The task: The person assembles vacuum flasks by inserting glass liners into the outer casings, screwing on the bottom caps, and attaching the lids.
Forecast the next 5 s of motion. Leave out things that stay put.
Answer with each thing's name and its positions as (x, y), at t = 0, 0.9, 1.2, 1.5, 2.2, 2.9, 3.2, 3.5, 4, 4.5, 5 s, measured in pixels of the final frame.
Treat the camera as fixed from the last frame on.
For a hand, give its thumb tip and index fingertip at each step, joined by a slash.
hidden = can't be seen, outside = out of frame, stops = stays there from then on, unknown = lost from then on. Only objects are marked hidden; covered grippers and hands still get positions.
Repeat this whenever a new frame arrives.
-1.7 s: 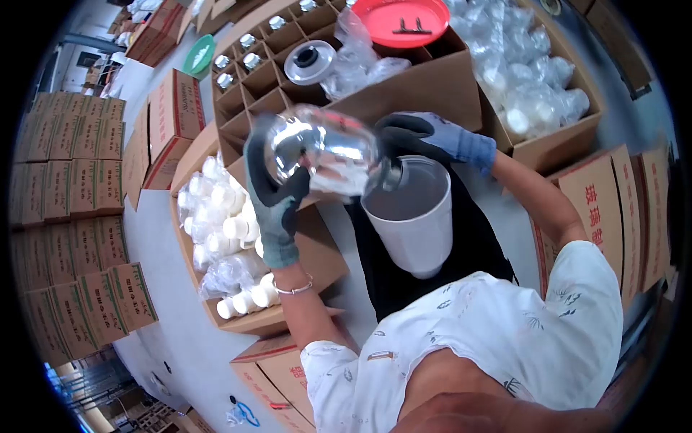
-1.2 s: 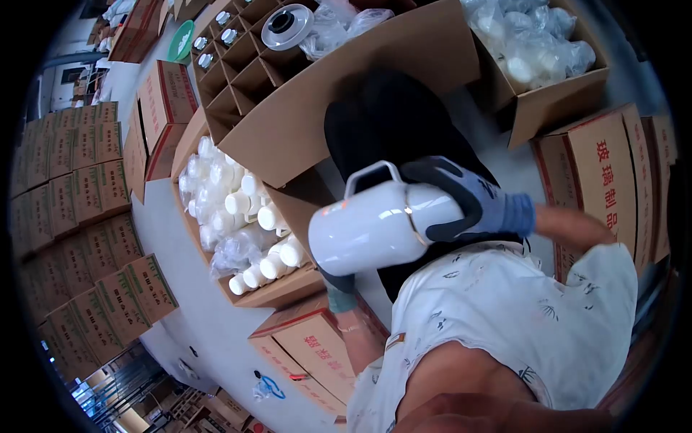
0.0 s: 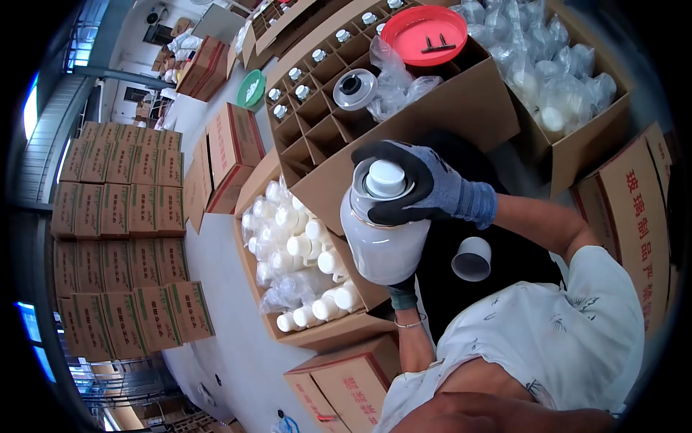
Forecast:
lavender flask casing with handle: (384, 233) (392, 251) (393, 248) (392, 244) (384, 225) (425, 207) (452, 227) (447, 223) (447, 223) (451, 227) (460, 243)
silver glass liner: (385, 184) (420, 234) (423, 229) hidden hidden hidden (442, 192) (437, 200) (437, 200) (434, 203) hidden
lavender cup lid: (471, 259) (471, 253) (461, 214) (437, 210) (420, 186) (463, 250) (480, 273) (477, 272) (477, 272) (481, 274) (481, 280)
lavender bottom cap with black plug: (355, 89) (355, 89) (355, 89) (355, 89) (355, 89) (355, 89) (350, 93) (332, 117) (358, 128) (412, 139) (438, 210)
left hand: (399, 251)/(392, 238) (388, 258)/(383, 245) (388, 257)/(384, 244) (389, 258)/(385, 246) (380, 247)/(376, 235) (401, 178)/(407, 166) (448, 197)/(451, 183) (341, 142)/(329, 129) (329, 141)/(347, 115) (429, 177)/(424, 135) (437, 239)/(438, 191)
right hand: (378, 217)/(362, 160) (490, 264)/(456, 258) (474, 241)/(445, 187) (440, 240)/(414, 201) (443, 221)/(407, 178) (444, 166)/(440, 148) (344, 91)/(326, 87) (343, 119)/(318, 108) (380, 136)/(347, 108) (419, 125)/(397, 131) (429, 191)/(410, 178)

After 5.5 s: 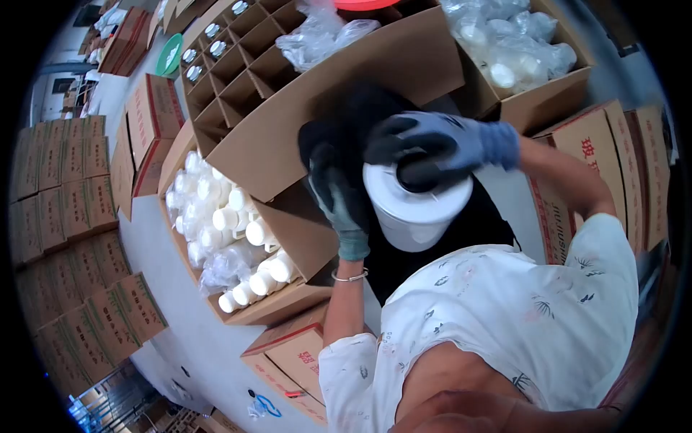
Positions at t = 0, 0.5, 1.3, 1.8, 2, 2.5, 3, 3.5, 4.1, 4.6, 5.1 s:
lavender flask casing with handle: (415, 210) (441, 225) (410, 133) (339, 155) (312, 170) (310, 165) (318, 161) (309, 152) (333, 181) (310, 138) (320, 173)
lavender cup lid: (410, 252) (394, 261) (309, 190) hidden hidden hidden hidden hidden hidden hidden hidden
lavender bottom cap with black plug: (416, 180) (484, 191) (486, 98) (365, 87) (316, 121) (308, 123) (335, 114) (315, 109) (351, 149) (351, 95) (330, 144)
small pronged metal wrench: outside outside outside outside outside (336, 18) (335, 101) (346, 73) (350, 141) (369, 86) (328, 140)
left hand: (344, 173)/(331, 153) (413, 214)/(411, 198) (400, 165)/(405, 136) (275, 159)/(275, 144) (247, 180)/(259, 169) (248, 164)/(260, 154) (259, 169)/(261, 160) (242, 171)/(251, 160) (286, 160)/(297, 160) (269, 157)/(266, 141) (256, 159)/(269, 156)
right hand: (412, 187)/(377, 154) (482, 194)/(458, 168) (457, 93)/(428, 67) (342, 90)/(311, 69) outside (336, 10)/(315, 11) (333, 93)/(316, 74) (351, 57)/(333, 42) (362, 127)/(333, 118) (368, 85)/(354, 83) (358, 133)/(323, 124)

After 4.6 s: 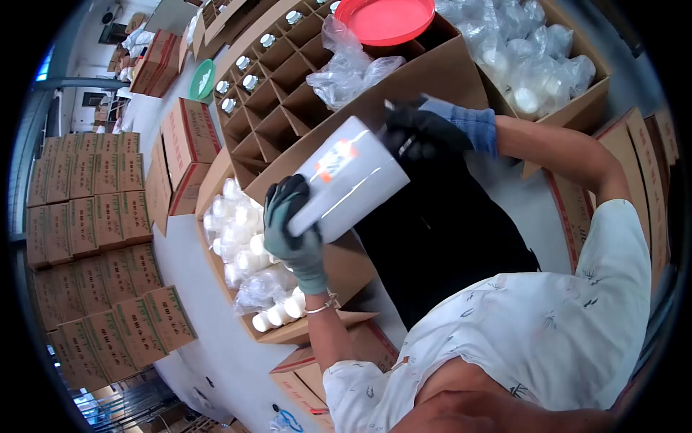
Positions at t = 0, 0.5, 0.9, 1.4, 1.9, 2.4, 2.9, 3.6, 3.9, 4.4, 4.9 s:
lavender flask casing with handle: (344, 184) (354, 211) (357, 188) (423, 238) (440, 253) (440, 253) (440, 253) (440, 253) (440, 253) (448, 260) (392, 297)
lavender cup lid: hidden hidden hidden (389, 160) (406, 196) (406, 196) (406, 196) (406, 196) (406, 196) (422, 198) (317, 299)
lavender bottom cap with black plug: (379, 150) (364, 187) (387, 148) hidden hidden hidden hidden hidden hidden hidden hidden
small pronged metal wrench: (398, 128) (361, 184) (393, 139) (403, 18) stops
clear plastic bag: hidden hidden hidden (536, 57) (522, 57) outside (284, 72) (430, 208) (419, 216) (444, 238) (380, 290)
left hand: (307, 206)/(304, 191) (294, 199)/(306, 195) (310, 214)/(307, 198) (396, 214)/(397, 183) (341, 232)/(332, 216) (375, 108)/(359, 78) (342, 99)/(332, 76) (404, 278)/(388, 251) (425, 319)/(422, 302) (427, 327)/(423, 302) (361, 321)/(366, 309)
right hand: (396, 135)/(383, 130) (387, 185)/(355, 180) (378, 135)/(376, 132) (424, 16)/(428, 10) (518, 44)/(532, 45) outside outside/(244, 2) (474, 221)/(466, 200) (494, 253)/(485, 244) (508, 282)/(498, 276) (485, 294)/(475, 286)

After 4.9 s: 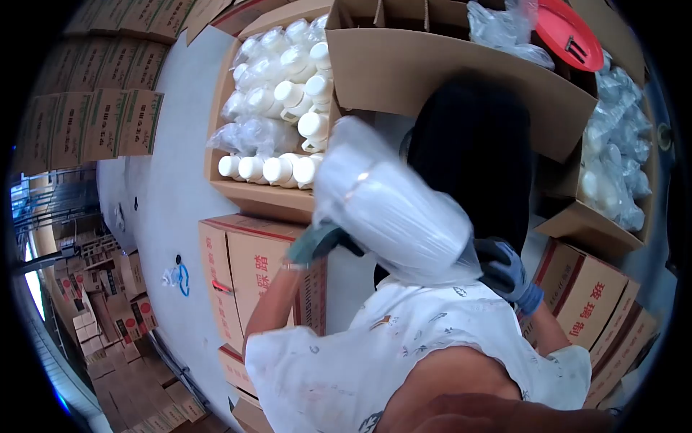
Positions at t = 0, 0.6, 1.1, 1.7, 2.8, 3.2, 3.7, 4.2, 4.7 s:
cream flask casing with handle: (316, 135) hidden hidden (311, 138) (484, 194) (485, 200) (481, 185) (473, 185) (475, 177)
cream bottom cap with black plug: hidden hidden hidden hidden (491, 152) (499, 154) (497, 134) (489, 129) (481, 87)
cream cup lid: (311, 126) hidden hidden (310, 120) (499, 240) (495, 247) (491, 234) (492, 232) (517, 192)
left hand: (355, 223)/(364, 216) (281, 142)/(283, 141) (301, 148)/(304, 149) (303, 148)/(301, 147) (458, 110)/(484, 116) (453, 127)/(470, 126) (391, 130)/(417, 124) (449, 113)/(458, 108) (478, 125)/(483, 63)
right hand: (484, 283)/(483, 269) (351, 241)/(320, 223) (364, 213)/(332, 195) (369, 233)/(337, 213) (522, 184)/(513, 154) (532, 177)/(526, 163) (527, 165)/(522, 141) (527, 148)/(522, 128) (516, 104)/(516, 61)

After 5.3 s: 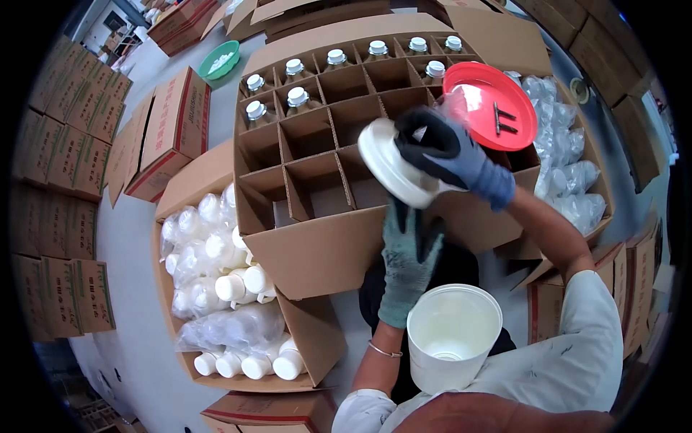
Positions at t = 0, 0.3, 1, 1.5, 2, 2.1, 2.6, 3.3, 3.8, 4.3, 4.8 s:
cream flask casing with handle: (452, 339) (452, 339) (452, 339) (465, 350) (408, 380) (412, 376) (383, 349) (384, 364) (366, 345) (407, 370) (428, 370)
cream bottom cap with black plug: (399, 162) (411, 136) stops
silver glass liner: (298, 101) (298, 101) (359, 130) (472, 335) hidden hidden hidden (419, 353) (413, 342) hidden hidden
cream cup lid: hidden hidden hidden (506, 403) (516, 403) (523, 402) (508, 408) (522, 422) (450, 370) (504, 380) (512, 349)
left hand: (440, 232)/(416, 200) (421, 230)/(415, 207) (360, 228)/(350, 190) (463, 349)/(424, 277) (391, 389)/(376, 372) (390, 385)/(373, 370) (379, 377)/(359, 358) (385, 355)/(367, 336) (370, 365)/(353, 346) (380, 357)/(363, 338) (353, 375)/(332, 348)
right hand: (405, 156)/(399, 126) (314, 93)/(308, 73) (402, 124)/(395, 81) (514, 336)/(519, 300) (496, 413)/(507, 386) (502, 408)/(520, 380) (491, 410)/(499, 369) outside/(475, 411) (445, 385)/(446, 345) (488, 398)/(525, 369) (518, 345)/(501, 312)

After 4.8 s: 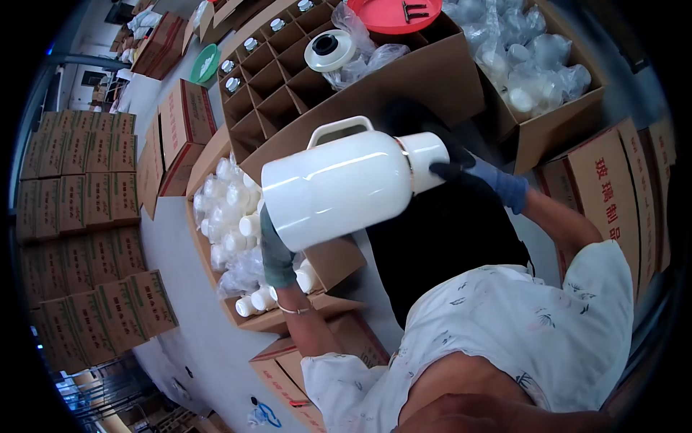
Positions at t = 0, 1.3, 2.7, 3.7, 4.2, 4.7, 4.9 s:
cream flask casing with handle: (338, 189) (405, 190) (424, 211) (471, 249) (483, 212) (475, 153) (464, 149)
cream bottom cap with black plug: (329, 50) (349, 82) (417, 192) (492, 224) (505, 185) (496, 133) (483, 133)
cream cup lid: (425, 161) (436, 239) hidden (424, 264) (441, 248) (398, 187) hidden
left hand: (301, 222)/(279, 197) (365, 100)/(335, 68) (411, 225)/(420, 175) (422, 219)/(416, 208) (428, 193)/(427, 179) (419, 156)/(424, 137) (406, 147)/(414, 129)
right hand: (435, 159)/(421, 141) (347, 63)/(332, 70) (398, 162)/(390, 144) (500, 237)/(474, 214) (504, 166)/(494, 134) (496, 116)/(466, 100) (479, 106)/(454, 96)

